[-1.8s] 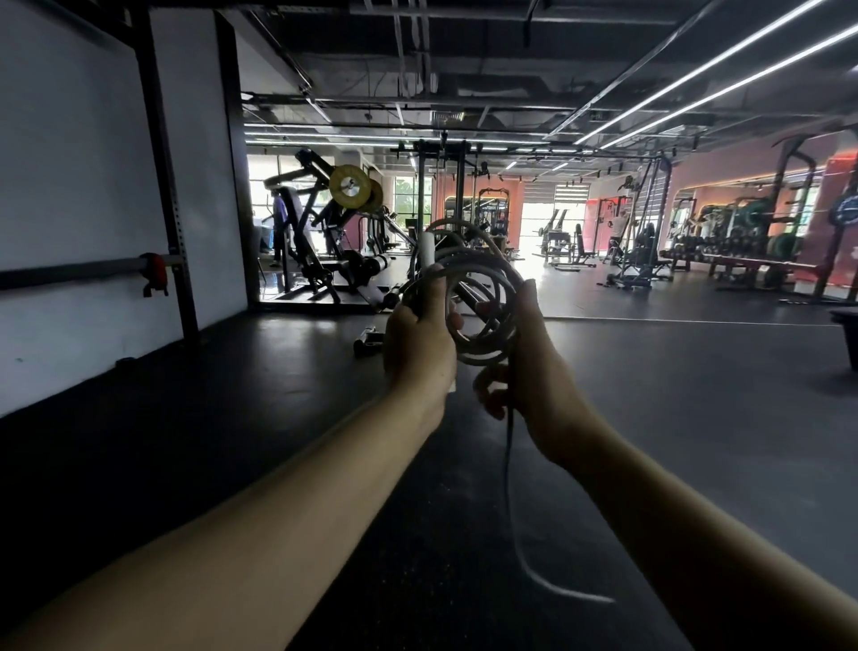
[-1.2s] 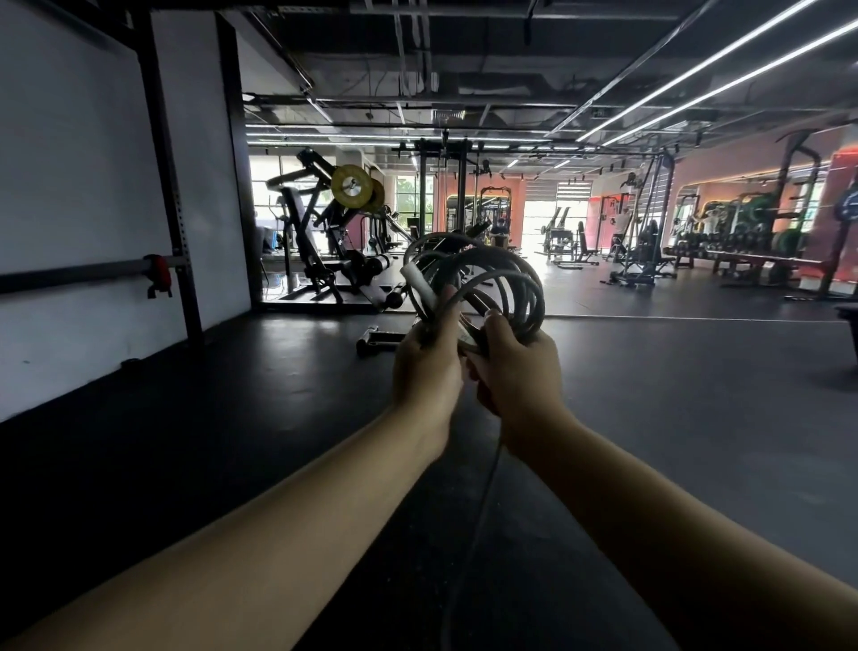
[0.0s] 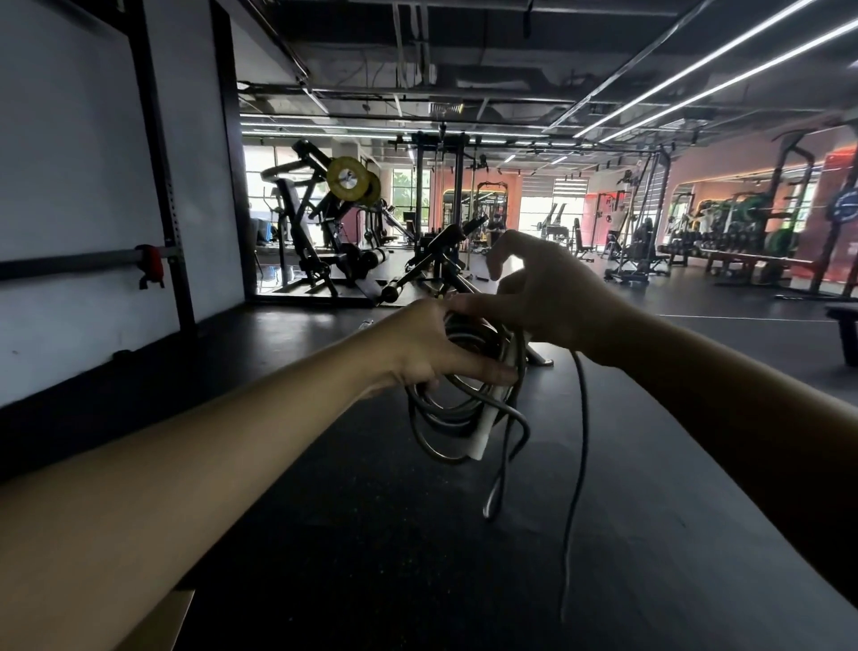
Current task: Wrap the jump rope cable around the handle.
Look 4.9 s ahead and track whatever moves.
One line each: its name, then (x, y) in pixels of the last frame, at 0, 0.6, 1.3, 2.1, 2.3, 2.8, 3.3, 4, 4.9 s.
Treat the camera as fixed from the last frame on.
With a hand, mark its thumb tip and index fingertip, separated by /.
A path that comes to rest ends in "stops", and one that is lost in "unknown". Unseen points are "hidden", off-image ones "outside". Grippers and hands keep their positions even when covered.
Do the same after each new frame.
gray jump rope with white handles: (469, 387) (455, 382) (445, 289) (473, 347) (473, 359) (440, 350) (448, 290) (441, 298) (457, 335)
left hand: (505, 381)/(500, 334) (494, 378)/(489, 339) (447, 262)/(445, 285) (475, 365)/(487, 244) (494, 389)/(495, 340) (478, 354)/(463, 328) (456, 284)/(450, 288) (438, 291)/(423, 281) (418, 304)/(379, 290)
right hand: (454, 311)/(490, 281) (466, 250)/(483, 287) (454, 310)/(460, 299) (478, 343)/(483, 344) (483, 359)/(485, 354) (494, 302)/(482, 308) (461, 286)/(446, 308) (453, 297)/(439, 298) (476, 316)/(471, 343)

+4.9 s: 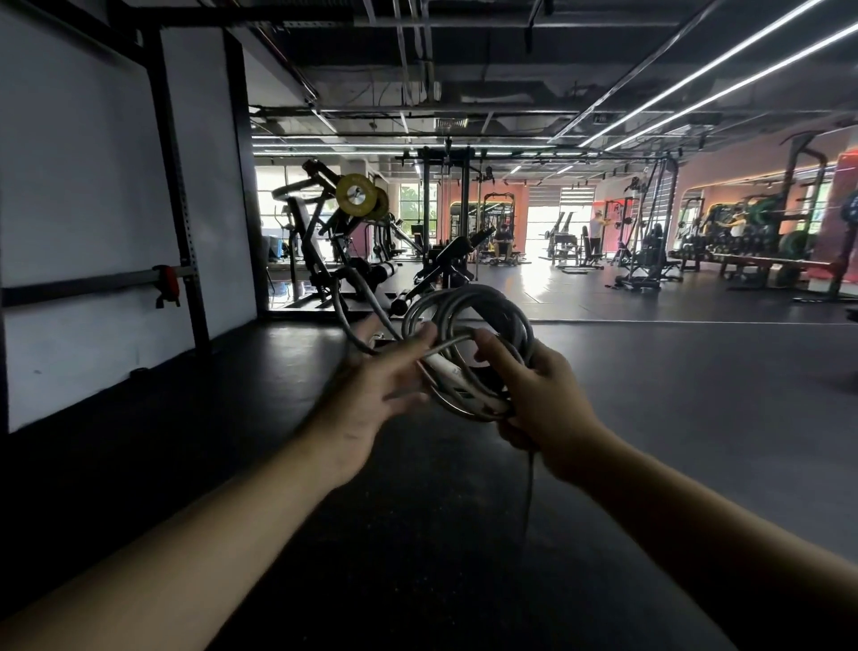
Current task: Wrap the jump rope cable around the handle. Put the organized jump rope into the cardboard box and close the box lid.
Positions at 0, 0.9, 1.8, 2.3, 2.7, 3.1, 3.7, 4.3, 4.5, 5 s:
gray jump rope with white handles: (465, 352) (472, 345) (477, 377) (489, 366) (458, 344) (432, 310) (345, 384) outside outside outside
left hand: (425, 323)/(387, 308) (467, 287)/(447, 278) (479, 410)/(487, 353) (522, 401)/(524, 385) (491, 387)/(482, 357) (476, 338)/(450, 316) (306, 361)/(319, 352) outside outside outside
right hand: (483, 332)/(479, 359) (470, 314)/(484, 339) (471, 325)/(480, 323) (484, 260)/(500, 288) (521, 250)/(496, 284) (487, 277)/(432, 317) (376, 343)/(361, 386) outside outside outside

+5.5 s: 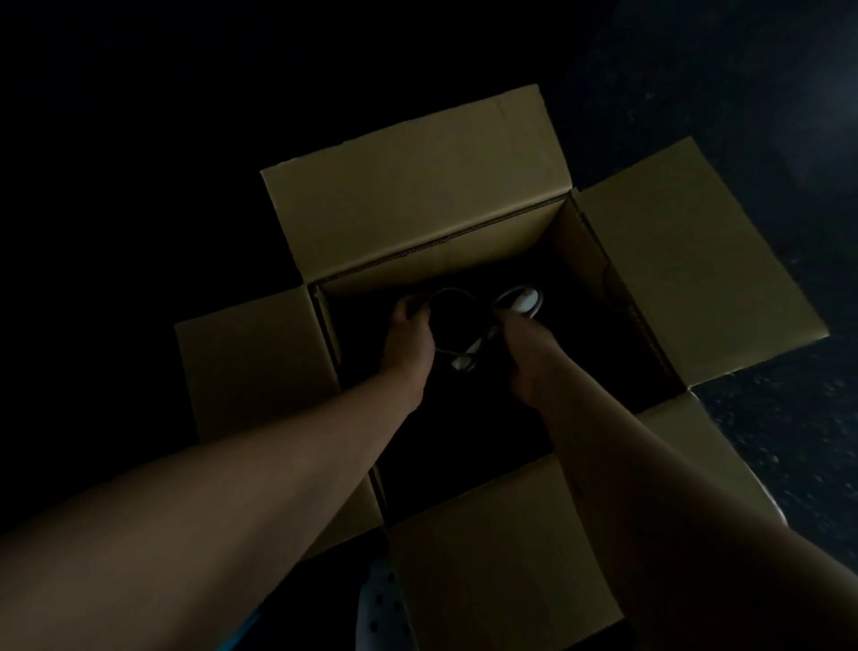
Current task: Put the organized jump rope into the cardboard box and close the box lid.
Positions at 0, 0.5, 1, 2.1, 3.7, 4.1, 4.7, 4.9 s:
gray jump rope with white handles: (472, 326) (473, 338) (479, 342) (479, 342) hidden hidden hidden hidden
brown cardboard box: (483, 369) (483, 369) (483, 369) (489, 367) (495, 379) (511, 376) (503, 374) (496, 372)
left hand: (425, 304)/(421, 294) (434, 318)/(427, 304) (444, 281)/(433, 265) (287, 325)/(213, 343) (460, 321)/(434, 254) (448, 159)/(411, 82) (506, 232)/(486, 225) (500, 317)/(479, 309)
right hand: (486, 308)/(483, 318) (475, 329)/(492, 340) (521, 280)/(533, 312) (655, 259)/(721, 214) (497, 427)/(512, 346) (528, 642)/(480, 503) (547, 456)/(557, 363) (506, 377)/(511, 287)

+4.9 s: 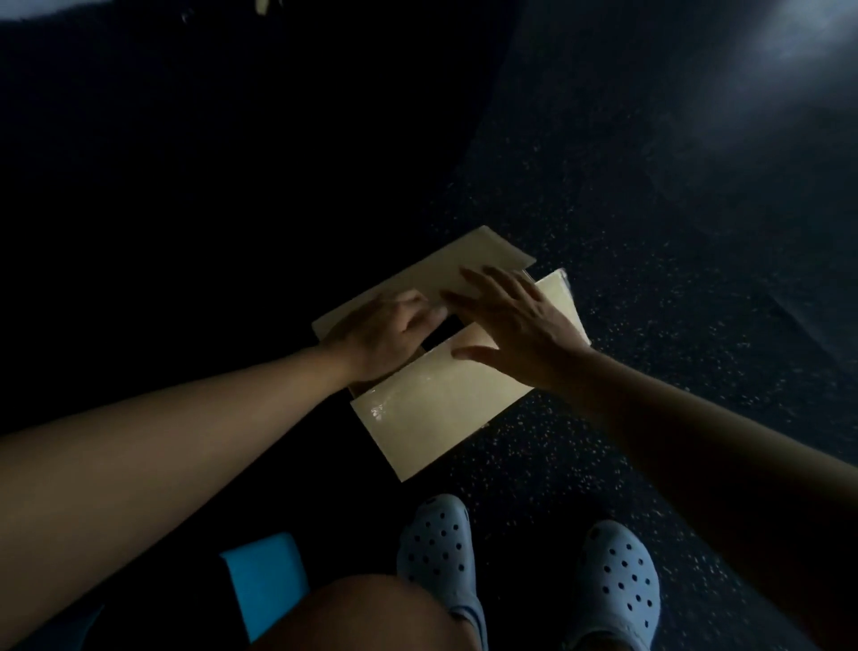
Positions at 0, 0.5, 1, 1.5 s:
left hand: (445, 316)/(434, 317) (438, 351)/(432, 326) (442, 339)/(428, 329) (440, 330)/(428, 322)
right hand: (458, 353)/(450, 297) (450, 351)/(433, 313) (457, 347)/(445, 322) (454, 333)/(444, 314)

